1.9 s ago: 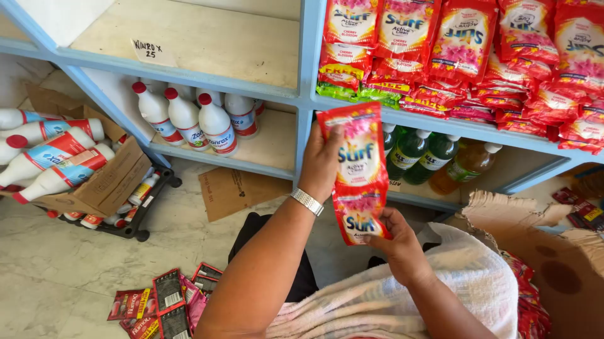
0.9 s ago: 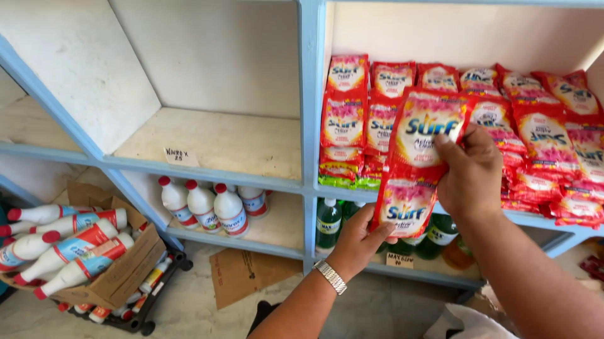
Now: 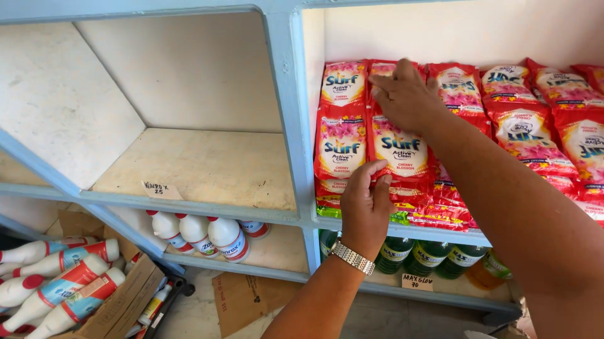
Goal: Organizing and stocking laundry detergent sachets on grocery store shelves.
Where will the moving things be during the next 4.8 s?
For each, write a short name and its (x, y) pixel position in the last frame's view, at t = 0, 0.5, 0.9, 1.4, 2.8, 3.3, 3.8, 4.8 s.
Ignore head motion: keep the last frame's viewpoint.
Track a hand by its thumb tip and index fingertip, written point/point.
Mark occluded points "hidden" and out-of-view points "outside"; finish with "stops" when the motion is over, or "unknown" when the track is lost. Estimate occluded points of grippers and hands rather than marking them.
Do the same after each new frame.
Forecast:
left hand: (387, 178)/(387, 165) (384, 226)/(388, 220) (387, 268)/(386, 263) (457, 308)/(459, 295) outside/(488, 318) (405, 323)/(420, 285) (362, 312)/(370, 290) (355, 326)/(369, 309)
right hand: (376, 92)/(373, 77) (383, 89)/(383, 70) (402, 268)/(397, 260) (462, 275)/(421, 270) (432, 306)/(390, 294) (493, 271)/(466, 267) (591, 304)/(573, 300) outside

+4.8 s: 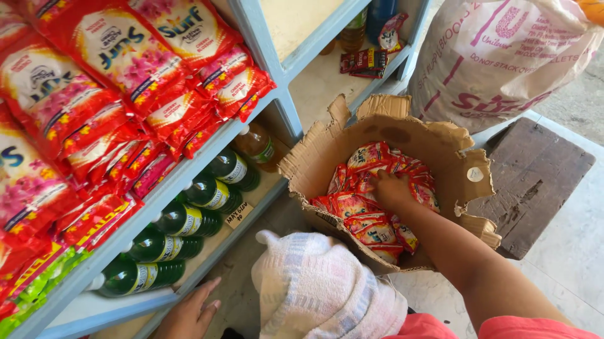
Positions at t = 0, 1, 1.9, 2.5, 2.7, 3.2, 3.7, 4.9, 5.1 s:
red Surf detergent sachet strip: (379, 184) (177, 299) outside outside outside (178, 316) (184, 326) (191, 333) (181, 325)
left hand: (218, 306)/(220, 279) (174, 305)/(169, 275) (168, 318)/(167, 301) outside/(122, 338) outside/(118, 338) (126, 336)/(77, 317) (133, 322)/(136, 304) (145, 318)/(141, 313) (149, 321)/(141, 304)
right hand: (370, 194)/(371, 183) (176, 242)/(159, 246) outside (202, 338)/(192, 327) outside/(172, 334) (189, 328)/(167, 298) (197, 317)/(171, 294) (195, 275)/(184, 272) (198, 270)/(186, 264)

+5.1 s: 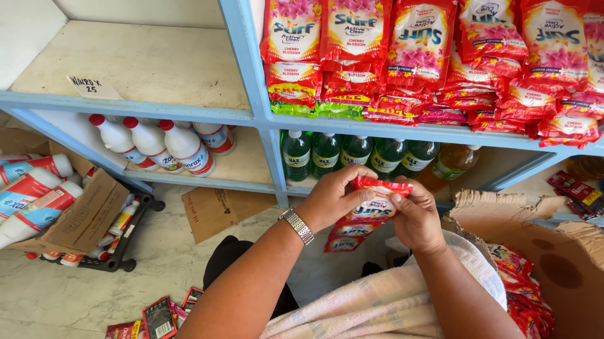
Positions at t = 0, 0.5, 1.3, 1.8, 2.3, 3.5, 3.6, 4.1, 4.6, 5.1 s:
red Surf detergent sachet strip: (363, 213) (362, 200) (363, 196) (370, 187) (387, 191) (430, 210) (431, 210) (402, 200) (395, 190) (363, 198)
left hand: (371, 191)/(372, 179) (359, 185)/(359, 174) (358, 176)/(352, 169) (363, 177)/(357, 170) (367, 176)/(359, 170) (397, 231)/(408, 200) (400, 237)/(416, 206) (397, 223)/(410, 187) (380, 200)/(392, 177) (359, 165)/(362, 158)
right hand: (396, 195)/(397, 185) (414, 182)/(404, 173) (324, 240)/(321, 241) (332, 235)/(336, 232) (366, 216)/(348, 231) (396, 200)/(403, 192) (388, 202)/(397, 189) (369, 206)/(376, 183) (372, 201)/(385, 171) (375, 208)/(382, 173)

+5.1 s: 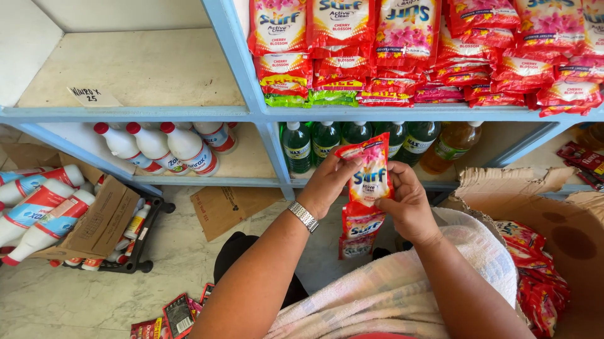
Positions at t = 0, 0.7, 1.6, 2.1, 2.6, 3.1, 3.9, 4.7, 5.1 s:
red Surf detergent sachet strip: (364, 193) (371, 193) (367, 201) (360, 203) (334, 178) (363, 218) (371, 205) (361, 202) (363, 192)
left hand: (357, 159)/(361, 151) (367, 175)/(370, 167) (364, 184)/(364, 181) (364, 178)/(363, 175) (306, 147)/(307, 150) (321, 158)/(326, 153) (341, 189)/(352, 164) (341, 186)/(353, 165) (339, 182)/(348, 167)
right hand: (377, 203)/(382, 165) (380, 189)/(376, 181) (379, 190)/(377, 184) (369, 203)/(372, 175) (362, 208)/(353, 204) (386, 191)/(377, 189) (393, 191)/(388, 180) (389, 191)/(385, 187) (389, 191)/(393, 186)

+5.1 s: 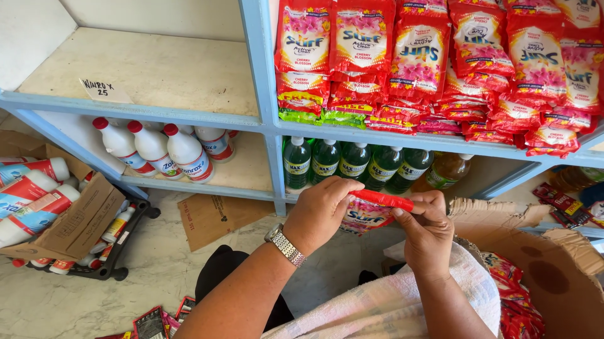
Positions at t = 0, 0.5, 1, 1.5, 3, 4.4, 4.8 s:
red Surf detergent sachet strip: (372, 211) (372, 226) (363, 226) (351, 224) (437, 34) (404, 58) (415, 51)
left hand: (350, 199)/(361, 185) (352, 197)/(357, 192) (362, 206)/(363, 202) (351, 197)/(350, 195) (418, 80)/(414, 55) (366, 159)/(374, 147) (363, 171)/(370, 164)
right hand: (395, 212)/(400, 207) (401, 209)/(403, 212) (387, 215)/(400, 196) (346, 237)/(349, 213) outside (386, 17)/outside outside

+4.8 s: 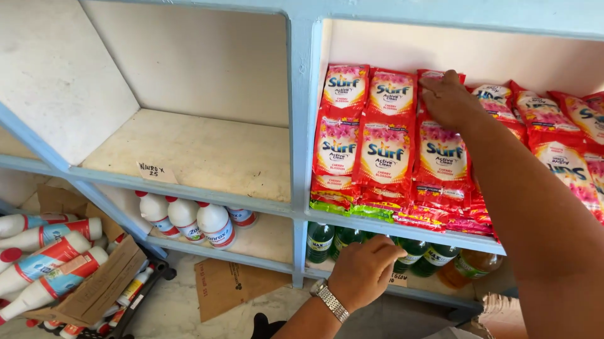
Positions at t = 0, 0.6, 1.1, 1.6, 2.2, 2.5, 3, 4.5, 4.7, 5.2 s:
red Surf detergent sachet strip: (443, 134) (452, 142) (432, 126) stops
red Surf detergent sachet strip: hidden hidden hidden hidden outside outside outside (362, 273) (360, 282) (376, 277)
left hand: (394, 259)/(402, 253) (392, 277)/(397, 271) (365, 272)/(373, 262) (335, 288)/(345, 273) (333, 295)/(343, 281) (355, 303)/(361, 287) (354, 299)/(362, 283) (343, 259)/(352, 240) (349, 259)/(352, 243) (364, 280)/(360, 262)
right hand: (426, 91)/(423, 78) (430, 98)/(434, 83) (556, 294)/(572, 280) outside outside outside outside (377, 305)/(395, 309) (379, 304)/(392, 304) (388, 276)/(382, 276)

